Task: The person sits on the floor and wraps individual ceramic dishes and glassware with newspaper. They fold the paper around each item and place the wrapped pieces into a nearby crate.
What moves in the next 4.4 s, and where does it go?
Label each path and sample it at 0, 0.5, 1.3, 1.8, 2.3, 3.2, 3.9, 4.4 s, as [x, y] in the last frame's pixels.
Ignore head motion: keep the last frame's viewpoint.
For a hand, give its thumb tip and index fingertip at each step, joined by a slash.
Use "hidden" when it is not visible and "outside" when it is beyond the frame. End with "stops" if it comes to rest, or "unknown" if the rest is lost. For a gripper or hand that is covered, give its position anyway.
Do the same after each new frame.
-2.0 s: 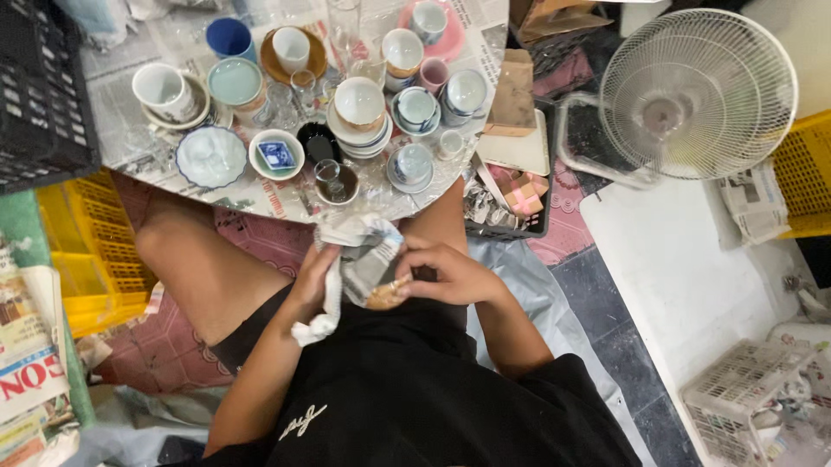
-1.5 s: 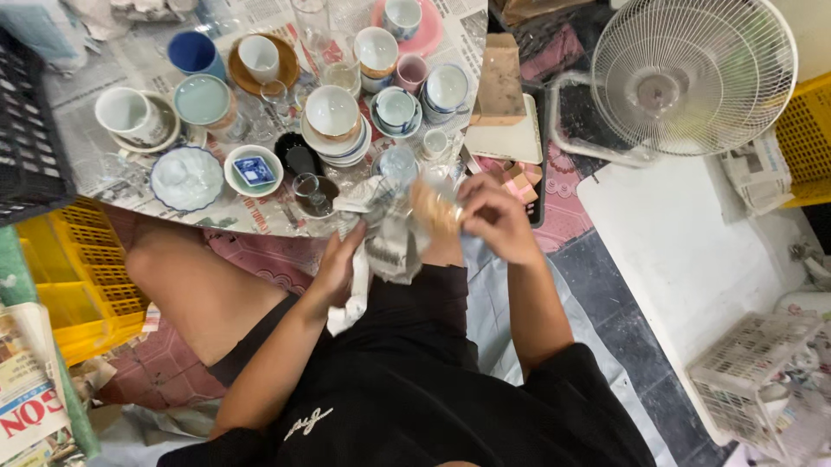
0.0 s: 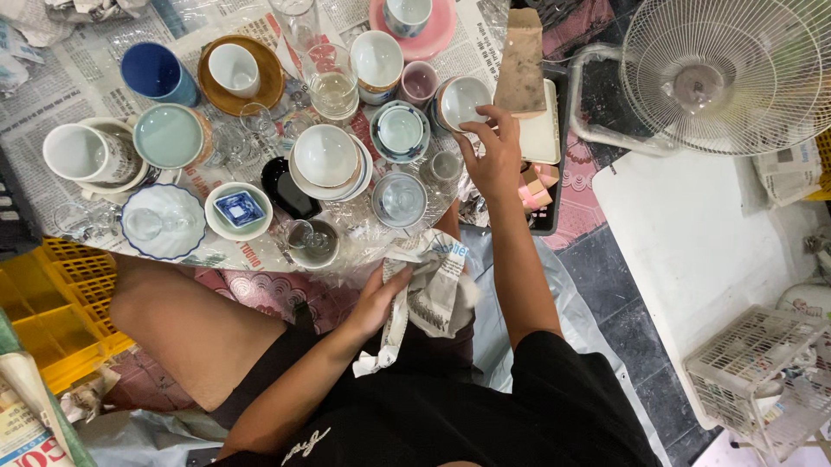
crumpled newspaper strip with blue lettering: [426, 283] [426, 285] [368, 291] [337, 339] [309, 363] [233, 401] [226, 352] [302, 338]
left hand: [404, 272]/[414, 255] [403, 271]/[417, 260] [353, 326]/[331, 280] [287, 370]/[258, 340] [266, 387]/[192, 341] [293, 385]/[262, 349] [203, 388]/[183, 363] [266, 413]/[261, 405]
right hand: [457, 138]/[466, 125] [458, 145]/[482, 111] [413, 279]/[416, 258] [398, 307]/[385, 304] [384, 332]/[380, 331] [349, 345]/[361, 337] [336, 362]/[343, 343] [342, 318]/[330, 310]

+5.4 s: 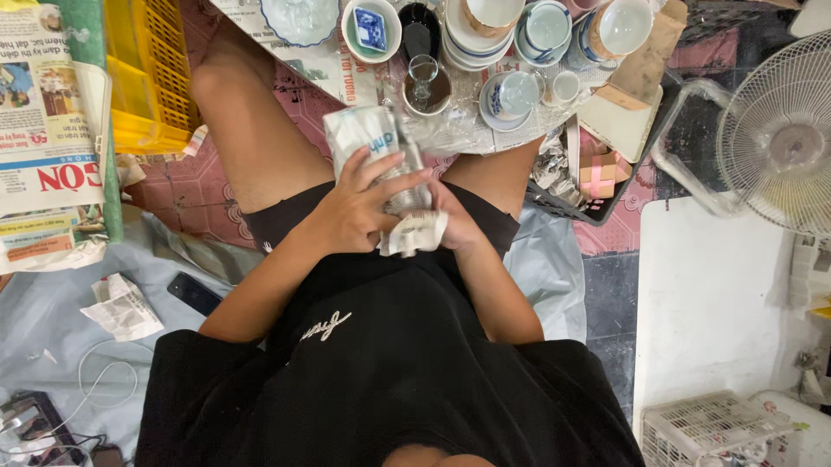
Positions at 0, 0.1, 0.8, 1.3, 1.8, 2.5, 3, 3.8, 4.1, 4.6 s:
crumpled newspaper strip with blue lettering: [387, 175] [387, 175] [378, 204] [370, 193] [392, 172] [366, 149] [345, 137] [391, 150] [389, 164] [414, 182]
left hand: [397, 243]/[410, 226] [381, 244]/[398, 229] [397, 169]/[401, 150] [376, 131]/[365, 113] [376, 153]/[374, 140] [362, 151]/[358, 133] [352, 147]/[350, 128] [390, 182]/[379, 152] [397, 193]/[397, 168] [391, 195]/[392, 175]
right hand: [416, 207]/[410, 177] [409, 209]/[409, 176] [396, 187]/[403, 162] [381, 208]/[385, 186] [396, 203]/[407, 166] [392, 230]/[389, 188] [421, 187]/[411, 161] [419, 194]/[421, 171] [418, 197]/[418, 169] [425, 185]/[429, 169]

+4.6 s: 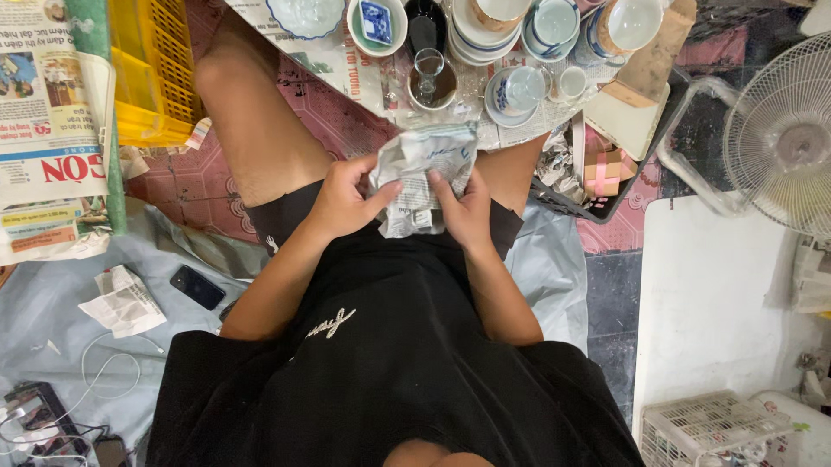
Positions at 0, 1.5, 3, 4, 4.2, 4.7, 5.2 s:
crumpled newspaper strip with blue lettering: [421, 175] [406, 185] [410, 193] [398, 177] [400, 181] [396, 188] [401, 172]
left hand: [398, 188]/[399, 168] [396, 176]/[393, 150] [402, 203]/[397, 181] [393, 177]/[391, 164] [386, 179]/[390, 161] [375, 177]/[391, 178] [393, 171]/[392, 167]
right hand: [432, 179]/[436, 163] [415, 204]/[426, 162] [424, 189]/[429, 154] [405, 181]/[404, 172] [408, 186]/[407, 169] [408, 180]/[405, 164] [407, 171]/[407, 153]

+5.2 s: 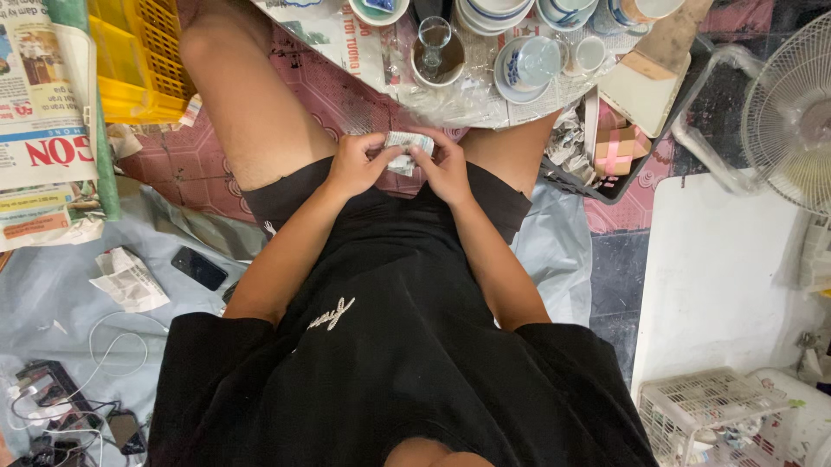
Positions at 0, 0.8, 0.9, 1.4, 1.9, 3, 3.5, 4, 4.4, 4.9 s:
crumpled newspaper strip with blue lettering: [406, 150] [409, 153] [408, 152] [403, 163] [406, 158] outside hidden hidden hidden hidden
left hand: [399, 150]/[397, 145] [400, 153]/[395, 150] [399, 150]/[397, 148] [396, 148]/[389, 151] [393, 140]/[384, 151] outside unknown
right hand: [413, 150]/[413, 130] [415, 152]/[414, 140] [415, 150]/[413, 141] [417, 146]/[411, 140] [404, 162]/[405, 143] [396, 153]/[402, 106] [367, 154]/[365, 112] [378, 135]/[374, 100] [387, 115]/[391, 68] [368, 96]/[369, 57]

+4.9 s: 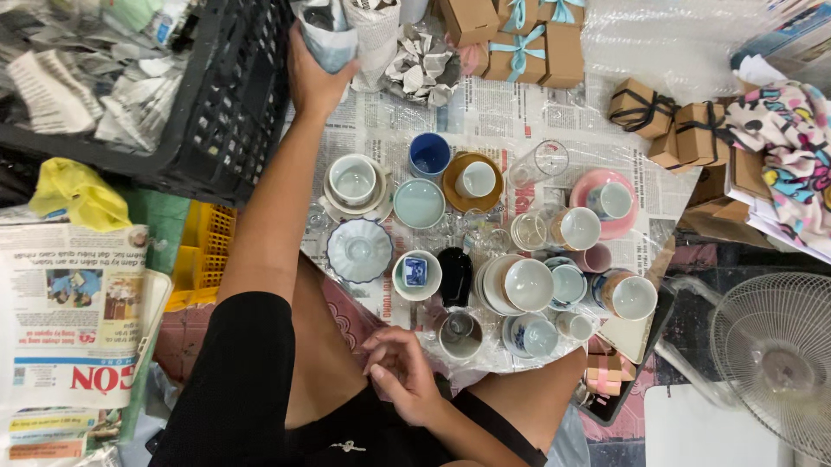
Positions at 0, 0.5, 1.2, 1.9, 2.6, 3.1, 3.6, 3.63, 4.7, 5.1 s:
newspaper sheet with light blue panel: [327, 36] [324, 58] [347, 366] [357, 413] [306, 396] [360, 407] [357, 389] [358, 388] [341, 374] [339, 437]
tall clear drinking glass: hidden hidden hidden [411, 420] [484, 466] [423, 189] [377, 113] [376, 113] [372, 140] [372, 140]
left hand: [354, 63]/[297, 18] [343, 72]/[311, 28] [345, 369]/[335, 329] [331, 402]/[334, 377] [280, 365]/[284, 339] [353, 375]/[367, 351] [356, 355]/[366, 340] [356, 354]/[367, 340] [329, 336]/[348, 318] [367, 379]/[384, 362]
right hand: [375, 371]/[379, 339] [369, 378]/[371, 347] [376, 458]/[420, 375] [466, 442]/[413, 420] outside/[500, 415] [442, 205]/[462, 157] [371, 138]/[366, 91] [370, 140]/[363, 92] [366, 200]/[357, 164] outside/[378, 402]

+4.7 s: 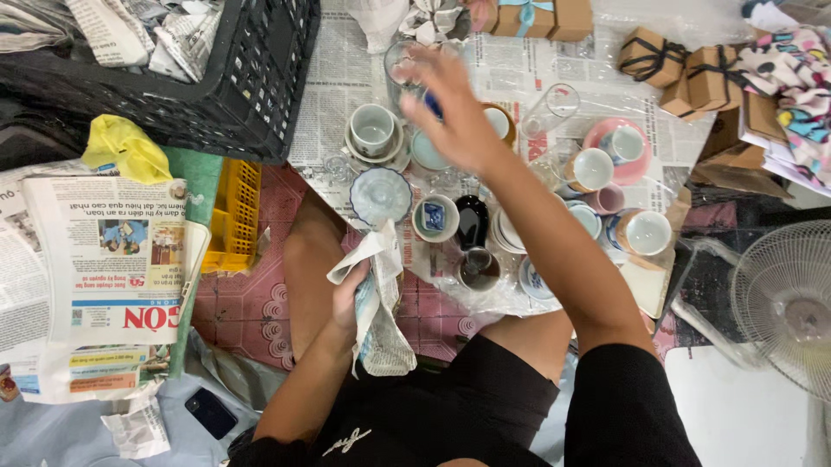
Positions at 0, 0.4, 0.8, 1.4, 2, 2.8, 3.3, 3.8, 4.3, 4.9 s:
newspaper sheet with light blue panel: [377, 301] [379, 346] [401, 307] [423, 328] [416, 336] [419, 342] [435, 327] [438, 313] [437, 308] [442, 305]
left hand: [366, 264]/[382, 249] [402, 299]/[417, 288] [370, 279]/[406, 264] [403, 318]/[401, 313] [383, 313]/[387, 304] [382, 316]/[387, 314] [394, 317]/[395, 317] [388, 298]/[390, 296] [387, 301]/[389, 296] [393, 301]/[383, 285]
right hand: [405, 110]/[396, 77] [421, 359]/[417, 300] [459, 329]/[461, 324] [457, 319]/[455, 314] [462, 320]/[464, 309] [459, 324]/[468, 310] [475, 314]/[492, 303] [484, 316]/[511, 295] [480, 308]/[479, 302] [489, 309]/[490, 300]

